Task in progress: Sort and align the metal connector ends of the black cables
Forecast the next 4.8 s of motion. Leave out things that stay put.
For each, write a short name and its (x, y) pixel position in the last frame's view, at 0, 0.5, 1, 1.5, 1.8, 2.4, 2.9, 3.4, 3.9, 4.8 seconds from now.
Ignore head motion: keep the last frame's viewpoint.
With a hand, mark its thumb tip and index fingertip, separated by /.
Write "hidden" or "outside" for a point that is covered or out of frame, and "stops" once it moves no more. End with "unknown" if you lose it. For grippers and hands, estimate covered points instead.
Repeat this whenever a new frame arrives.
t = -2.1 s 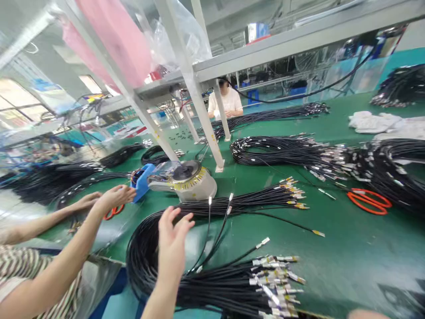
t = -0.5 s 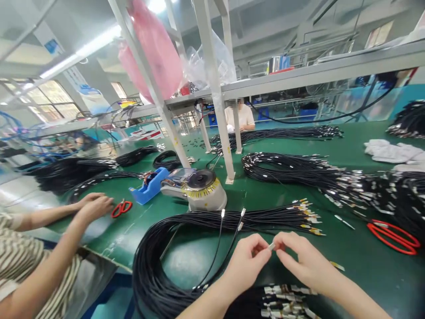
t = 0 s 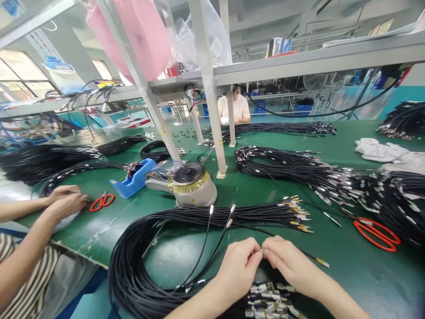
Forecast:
black cable with metal connector: (206, 284) (193, 253) (213, 253) (213, 253) (213, 253) hidden hidden hidden hidden hidden
black cable with metal connector: hidden hidden (283, 257) (290, 265) (290, 271) (220, 254) (220, 242) stops
black cable with metal connector: hidden hidden hidden hidden hidden hidden (253, 281) (265, 268) (264, 268) (261, 265)
left hand: (259, 253)/(260, 264) (192, 205)/(192, 203) (279, 264)/(280, 266) (287, 271)/(290, 293) (286, 273)/(290, 294) (209, 233)/(220, 235) (198, 217)/(195, 194) (258, 269)/(256, 284) (259, 269)/(259, 284) (257, 267)/(260, 284)
right hand: (265, 247)/(275, 266) (295, 273)/(296, 283) (293, 256)/(301, 271) (293, 267)/(309, 291) (293, 273)/(305, 294) (277, 271)/(278, 282) (268, 268)/(275, 284) (266, 262)/(278, 282) (264, 265)/(276, 283) (257, 261)/(269, 280)

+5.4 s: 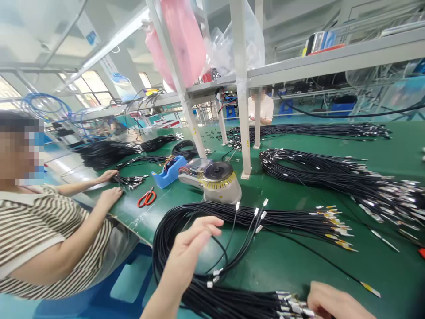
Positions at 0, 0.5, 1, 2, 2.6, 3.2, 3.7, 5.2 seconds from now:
black cable with metal connector: (224, 253) (240, 256) (253, 259) (253, 259) (253, 259) (253, 259) (253, 259) hidden
black cable with metal connector: hidden (273, 285) (298, 274) (297, 274) (216, 267) hidden hidden hidden
black cable with metal connector: hidden hidden hidden hidden hidden (292, 284) (297, 285) (203, 263)
left hand: (208, 231)/(218, 235) (263, 242)/(259, 214) (292, 274)/(292, 284) (295, 272)/(294, 289) (193, 229)/(203, 226) (287, 284)/(289, 286) (295, 283)/(288, 300) (170, 233)/(174, 225)

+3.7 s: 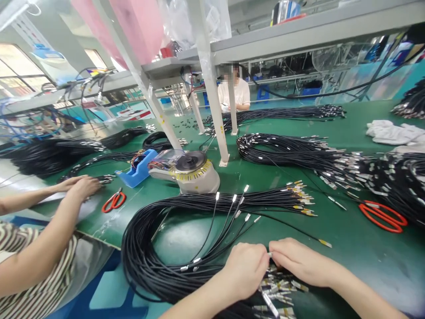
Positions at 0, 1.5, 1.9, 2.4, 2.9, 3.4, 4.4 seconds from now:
black cable with metal connector: (269, 254) (168, 258) (180, 256) hidden hidden hidden hidden
black cable with metal connector: hidden hidden hidden (298, 284) (287, 246) (286, 245) (221, 228)
left hand: (267, 253)/(262, 269) (121, 236)/(128, 225) (166, 216)/(164, 194) (301, 289)/(294, 277) (284, 246)/(285, 261) (284, 247)/(285, 262) (227, 197)/(230, 208)
right hand: (270, 250)/(284, 267) (313, 284)/(321, 296) (317, 288)/(328, 307) (316, 292)/(316, 298) (291, 242)/(303, 261) (287, 242)/(300, 261) (267, 290)/(280, 302)

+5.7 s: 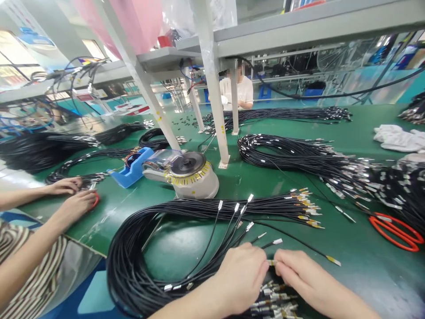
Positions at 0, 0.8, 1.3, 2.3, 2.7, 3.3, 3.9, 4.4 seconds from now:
black cable with metal connector: (270, 262) (261, 251) (176, 266) hidden hidden hidden hidden hidden
black cable with metal connector: hidden hidden hidden hidden (256, 285) (254, 269) (255, 268) (247, 257)
left hand: (265, 261)/(261, 272) (257, 250)/(261, 260) (149, 238)/(166, 240) (249, 282)/(253, 282) (250, 284)/(247, 285) (251, 272)/(252, 284) (251, 270)/(252, 286) (245, 261)/(249, 270)
right hand: (276, 260)/(285, 281) (271, 269)/(283, 282) unknown

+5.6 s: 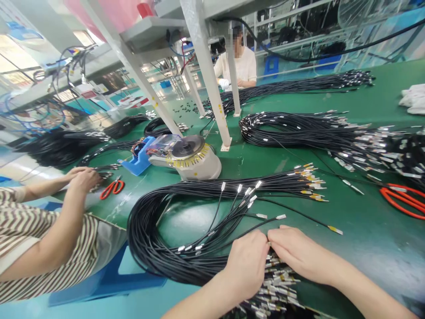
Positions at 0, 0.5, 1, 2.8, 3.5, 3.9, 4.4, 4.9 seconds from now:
black cable with metal connector: (268, 241) (172, 246) (179, 240) hidden hidden hidden hidden hidden
black cable with metal connector: hidden hidden (235, 250) (269, 228) (271, 233) stops
left hand: (265, 245)/(269, 255) (160, 224)/(171, 226) (167, 207)/(176, 200) (267, 234)/(264, 240) (270, 235)/(270, 253) (273, 237)/(274, 256) (270, 234)/(275, 251) (270, 232)/(272, 250)
right hand: (269, 241)/(281, 257) (269, 244)/(268, 243) (267, 234)/(264, 243) (271, 228)/(275, 231) (276, 232)/(283, 248) (275, 234)/(282, 251) (275, 229)/(278, 247) (273, 231)/(280, 246)

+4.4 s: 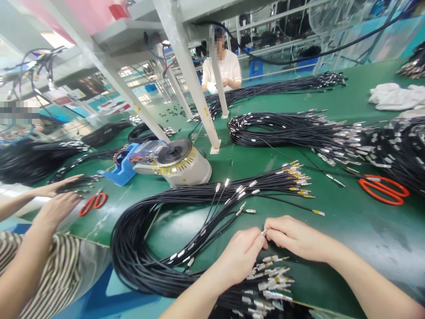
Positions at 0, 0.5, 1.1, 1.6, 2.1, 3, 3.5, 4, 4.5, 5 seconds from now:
black cable with metal connector: (263, 233) (264, 234) (262, 229) (162, 255) hidden hidden hidden hidden hidden hidden
black cable with metal connector: hidden hidden hidden hidden (251, 253) (263, 238) (206, 219) hidden hidden hidden
black cable with metal connector: hidden hidden hidden hidden hidden hidden (246, 257) (267, 240) (269, 232) (269, 227)
left hand: (262, 234)/(267, 252) (261, 232)/(265, 251) (261, 231)/(266, 247) (148, 234)/(158, 244) (244, 234)/(240, 203) (261, 240)/(260, 251) (210, 212)/(216, 222) (261, 233)/(265, 219) (270, 235)/(269, 245) (268, 228)/(268, 242)
right hand: (266, 229)/(270, 247) (264, 231)/(272, 246) (263, 229)/(271, 244) (266, 254)/(266, 255) (264, 241)/(269, 251) (267, 236)/(276, 249) (282, 246)/(278, 245) (276, 230)/(281, 241) (276, 224)/(284, 239) (272, 222)/(280, 235)

